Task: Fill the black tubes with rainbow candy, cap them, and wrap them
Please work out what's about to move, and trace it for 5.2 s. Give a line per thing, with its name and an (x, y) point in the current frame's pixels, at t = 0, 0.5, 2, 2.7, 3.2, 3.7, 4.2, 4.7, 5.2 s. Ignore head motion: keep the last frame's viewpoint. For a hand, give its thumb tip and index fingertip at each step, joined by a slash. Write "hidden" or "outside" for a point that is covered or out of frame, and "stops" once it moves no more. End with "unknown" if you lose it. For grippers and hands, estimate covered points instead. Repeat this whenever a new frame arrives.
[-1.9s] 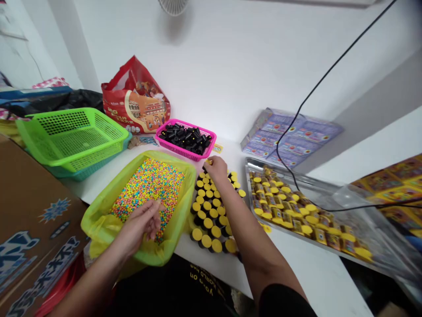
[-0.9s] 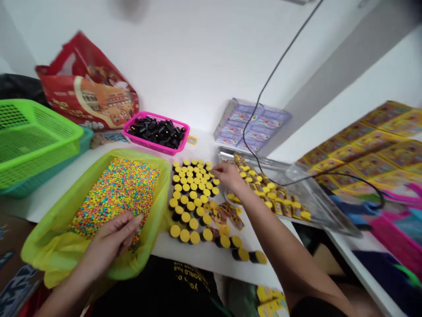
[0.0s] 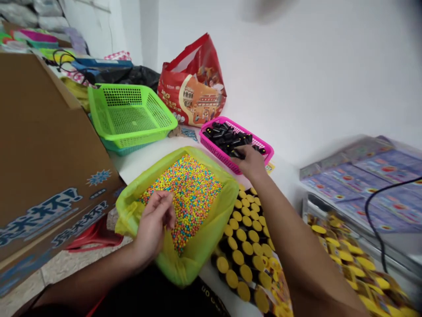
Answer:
black tube: (239, 153) (191, 185) (191, 217) (190, 217) (203, 242) (177, 226) (181, 225) (184, 223) (188, 221)
yellow flip cap: hidden hidden hidden hidden (227, 254) (184, 223) (187, 219) (190, 229) (192, 217)
left hand: (173, 196)/(170, 200) (169, 198)/(167, 204) (201, 226)/(187, 210) (198, 232)/(187, 217) (215, 258)/(202, 239) (196, 243)/(178, 229) (191, 232)/(185, 223) (190, 223)/(178, 230) (186, 212)/(180, 221)
right hand: (231, 161)/(233, 152) (197, 188)/(189, 189) (312, 305)/(305, 294) (291, 281)/(284, 271) (238, 263)/(224, 246) (186, 221)/(183, 219) (189, 217)/(187, 217) (191, 220)/(189, 214) (184, 222)/(188, 214)

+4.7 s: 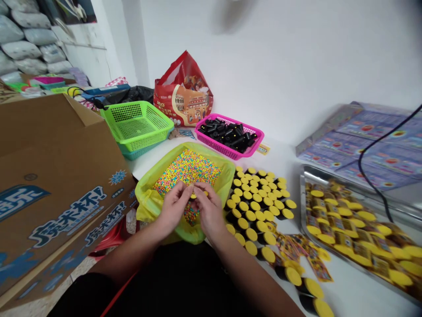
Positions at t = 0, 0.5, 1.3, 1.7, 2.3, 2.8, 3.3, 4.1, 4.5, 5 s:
yellow flip cap: (194, 195) (196, 187) (196, 187) (187, 181) (186, 186) (186, 190) (188, 184) (188, 189) (185, 183) (185, 185)
left hand: (193, 187)/(186, 198) (190, 182)/(187, 192) (194, 186)/(189, 194) (192, 193)/(187, 184) (186, 194)/(185, 184) (182, 196)/(182, 187) (182, 189)/(186, 184) (184, 189)/(180, 189) (188, 191)/(185, 179) (190, 194)/(184, 185)
right hand: (195, 188)/(194, 187) (190, 190)/(193, 187) (197, 183)/(191, 194) (194, 188)/(193, 184) (186, 199)/(187, 185) (183, 199)/(183, 190) (180, 197)/(189, 183) (179, 198)/(183, 190) (189, 192)/(189, 177) (188, 195)/(186, 184)

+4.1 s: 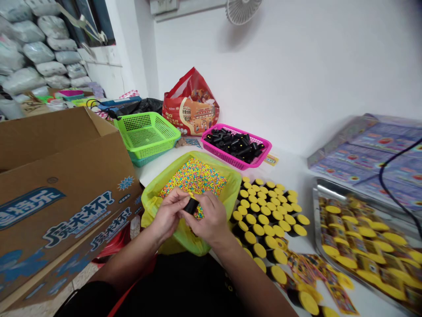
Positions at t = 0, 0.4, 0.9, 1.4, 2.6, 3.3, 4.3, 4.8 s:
black tube: (191, 206) (189, 197) (190, 199) (190, 204) (207, 215) (266, 178) hidden hidden
yellow flip cap: (193, 198) (190, 192) (191, 194) (197, 203) (215, 209) (271, 176) hidden hidden
left hand: (189, 198)/(186, 198) (194, 200)/(190, 188) (195, 203)/(190, 194) (201, 210)/(198, 201) (210, 219)/(207, 204) (217, 219)/(210, 207) (217, 217)/(213, 224) (217, 216)/(211, 221)
right hand: (184, 207)/(189, 199) (195, 202)/(195, 187) (193, 204)/(191, 193) (197, 199)/(197, 203) (211, 213)/(216, 220) (258, 178)/(261, 174) (246, 156)/(245, 156) (234, 151)/(236, 151)

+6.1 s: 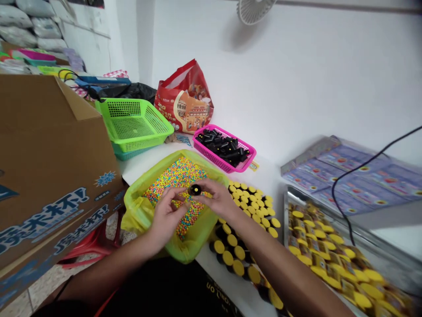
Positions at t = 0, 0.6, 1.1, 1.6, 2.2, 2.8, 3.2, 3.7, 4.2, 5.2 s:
black tube: (195, 189) (189, 190) (200, 205) (198, 208) (209, 218) (220, 231) (222, 233) (221, 234) (212, 236) (206, 228)
yellow flip cap: hidden hidden hidden hidden hidden hidden hidden (269, 259) (222, 240) (213, 223)
left hand: (189, 203)/(186, 193) (175, 198)/(172, 194) (206, 215)/(204, 199) (209, 222)/(197, 207) (220, 231)/(205, 214) (228, 244)/(220, 229) (228, 247)/(221, 234) (226, 246)/(220, 233) (228, 249)/(219, 237) (213, 216)/(205, 223)
right hand: (192, 197)/(192, 189) (189, 195)/(187, 191) (199, 211)/(195, 200) (299, 269)/(305, 279) (284, 276)/(285, 278) (277, 266)/(277, 263) (279, 264)/(272, 261) (275, 261)/(274, 262) (227, 238)/(225, 236) (213, 216)/(214, 214)

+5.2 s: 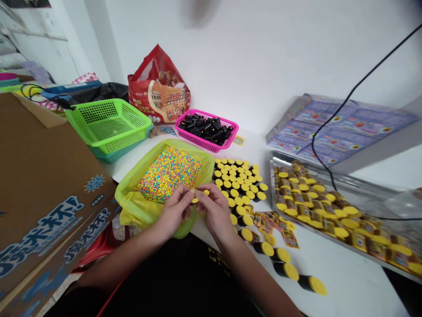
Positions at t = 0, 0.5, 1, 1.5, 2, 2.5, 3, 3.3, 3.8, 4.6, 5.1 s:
black tube: (191, 203) (187, 200) (205, 189) (219, 180) hidden hidden hidden hidden hidden hidden hidden
yellow flip cap: (196, 197) (189, 194) (195, 207) (219, 175) hidden hidden hidden hidden hidden hidden hidden
black tube: hidden hidden hidden hidden hidden hidden (194, 139) (179, 170) (174, 172) (180, 189) (179, 183)
left hand: (194, 191)/(191, 200) (186, 187)/(185, 197) (196, 197)/(189, 206) (198, 187)/(196, 192) (174, 176)/(170, 189) (176, 177)/(172, 189) (170, 173)/(165, 185) (164, 172)/(161, 184) (155, 171)/(154, 180) (186, 194)/(184, 185) (190, 189)/(178, 180)
right hand: (196, 191)/(198, 190) (202, 192)/(192, 193) (193, 200)/(195, 196) (213, 177)/(215, 174) (212, 166)/(214, 165) (205, 135)/(199, 132) (196, 143)/(193, 139) (183, 170)/(180, 170) (176, 176)/(173, 175) (190, 195)/(192, 186) (301, 235)/(308, 241)

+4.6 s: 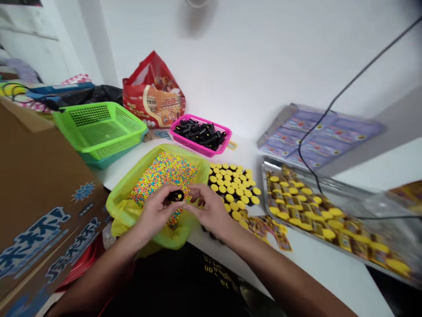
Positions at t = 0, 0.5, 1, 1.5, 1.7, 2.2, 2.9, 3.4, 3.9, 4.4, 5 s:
black tube: (176, 196) (175, 190) (174, 194) (197, 206) (195, 207) (156, 200) (163, 196) (166, 191) (166, 190) (165, 189) (157, 194)
yellow flip cap: hidden hidden hidden (252, 213) (207, 198) (163, 191) (168, 190) (165, 186) (163, 190) (166, 185) (158, 185)
left hand: (183, 202)/(181, 192) (186, 196)/(174, 187) (185, 201)/(172, 190) (205, 215)/(192, 202) (208, 215)/(194, 203) (176, 203)/(159, 201) (182, 199)/(166, 195) (165, 180)/(163, 190) (163, 184)/(157, 198) (170, 188)/(164, 196) (157, 190)/(155, 193)
right hand: (187, 202)/(189, 192) (292, 237)/(299, 243) (261, 241)/(269, 238) (250, 216)/(253, 212) (206, 206)/(208, 199) (164, 197)/(168, 192) (167, 191)/(168, 187) (166, 177)/(170, 184) (163, 181)/(168, 184) (164, 178)/(163, 192) (158, 199)/(156, 182)

